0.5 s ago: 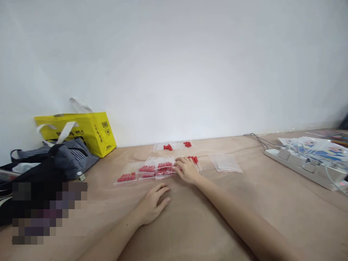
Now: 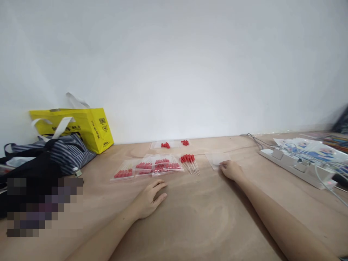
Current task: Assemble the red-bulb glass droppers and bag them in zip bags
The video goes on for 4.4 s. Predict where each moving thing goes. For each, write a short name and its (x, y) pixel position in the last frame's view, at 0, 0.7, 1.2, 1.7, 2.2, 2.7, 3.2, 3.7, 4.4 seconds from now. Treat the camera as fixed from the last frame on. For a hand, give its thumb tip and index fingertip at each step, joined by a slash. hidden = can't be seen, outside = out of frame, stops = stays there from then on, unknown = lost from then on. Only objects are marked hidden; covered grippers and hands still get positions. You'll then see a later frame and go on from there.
clear zip bag: (220, 161) (171, 200) (171, 197) (172, 196) (171, 196) (173, 196) (173, 193) stops
red-bulb glass dropper: (195, 162) (195, 162) (195, 162) (195, 162) (195, 162) (195, 162) (195, 162) (194, 159) (193, 177)
left hand: (164, 194)/(168, 186) (170, 211)/(174, 201) (171, 208)/(176, 192) (172, 207)/(175, 190) unknown
right hand: (221, 165)/(220, 165) (184, 198)/(173, 201) (190, 194)/(187, 193) (191, 196)/(186, 196) (188, 215)/(182, 204) (193, 229)/(180, 211) (193, 162)/(195, 165) (191, 159)/(193, 163) (194, 175)/(193, 171)

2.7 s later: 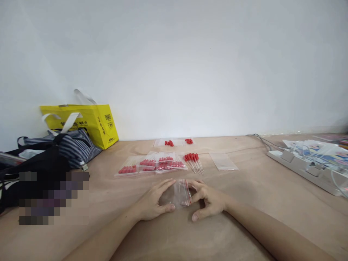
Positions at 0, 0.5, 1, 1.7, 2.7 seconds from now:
red-bulb glass dropper: (199, 160) (199, 160) (198, 157) (198, 176) (180, 196)
right hand: (196, 228)/(183, 209) (196, 160)/(198, 163) (195, 157)/(197, 162) (199, 174)/(197, 170) (188, 196)/(193, 192)

